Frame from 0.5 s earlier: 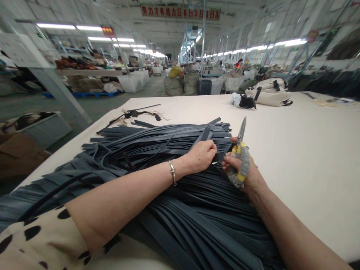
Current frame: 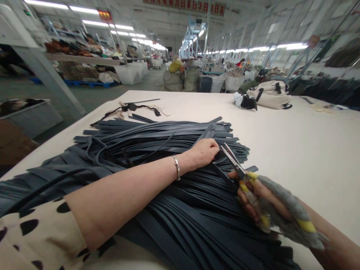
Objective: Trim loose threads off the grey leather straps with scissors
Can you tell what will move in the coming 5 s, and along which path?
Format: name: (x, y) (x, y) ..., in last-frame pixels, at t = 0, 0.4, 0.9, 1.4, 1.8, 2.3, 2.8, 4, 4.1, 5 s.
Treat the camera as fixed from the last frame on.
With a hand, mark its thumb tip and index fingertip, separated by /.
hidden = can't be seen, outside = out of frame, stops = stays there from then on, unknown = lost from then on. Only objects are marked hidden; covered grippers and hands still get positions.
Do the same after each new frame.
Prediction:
scissors with wrapped yellow handles: (249, 183) (242, 185) (237, 180) (236, 162) (235, 152) (237, 150) (248, 162) (245, 163) (246, 163) (247, 157)
left hand: (217, 151)/(218, 155) (215, 150)/(217, 155) (214, 148)/(216, 152) (216, 149)/(217, 153) (217, 152)/(218, 155) (214, 159)/(215, 162) (215, 160)/(220, 162) (214, 163)/(219, 164) stops
right hand: (251, 180)/(233, 175) (247, 174)/(231, 178) (238, 166)/(225, 173) unknown

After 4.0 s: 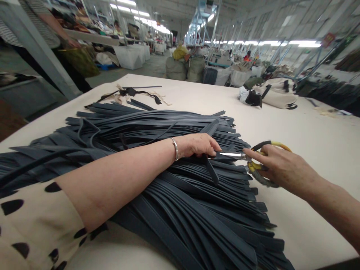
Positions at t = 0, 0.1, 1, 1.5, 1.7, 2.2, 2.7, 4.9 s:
scissors with wrapped yellow handles: (252, 158) (252, 158) (252, 152) (237, 154) (239, 155) (279, 174) (311, 207) (251, 167)
tied bundle of grey leather straps: (135, 165) (135, 165) (135, 165) (135, 165) (135, 165) (135, 165) (152, 156) (150, 153)
left hand: (214, 157)/(219, 159) (214, 157)/(220, 159) (217, 157)/(219, 158) (222, 154)/(223, 159) (217, 157)/(221, 159) (215, 152)/(220, 152) (226, 252)/(249, 206) (90, 202)/(97, 161)
right hand: (257, 165)/(245, 152) (258, 165)/(244, 152) (239, 157)/(239, 138) (229, 159)/(231, 137) (231, 160)/(233, 138) (264, 177)/(270, 159) (289, 204)/(294, 188) unknown

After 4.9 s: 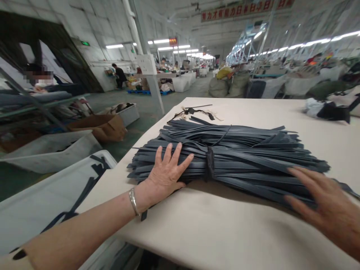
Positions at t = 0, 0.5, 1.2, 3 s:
scissors with wrapped yellow handles: (350, 192) (350, 192) (350, 192) (287, 175)
tied bundle of grey leather straps: (217, 157) (217, 149) (219, 146) (213, 145)
left hand: (184, 182)/(193, 156) (180, 168)/(184, 147) (194, 164)/(193, 144) (213, 129)/(212, 133)

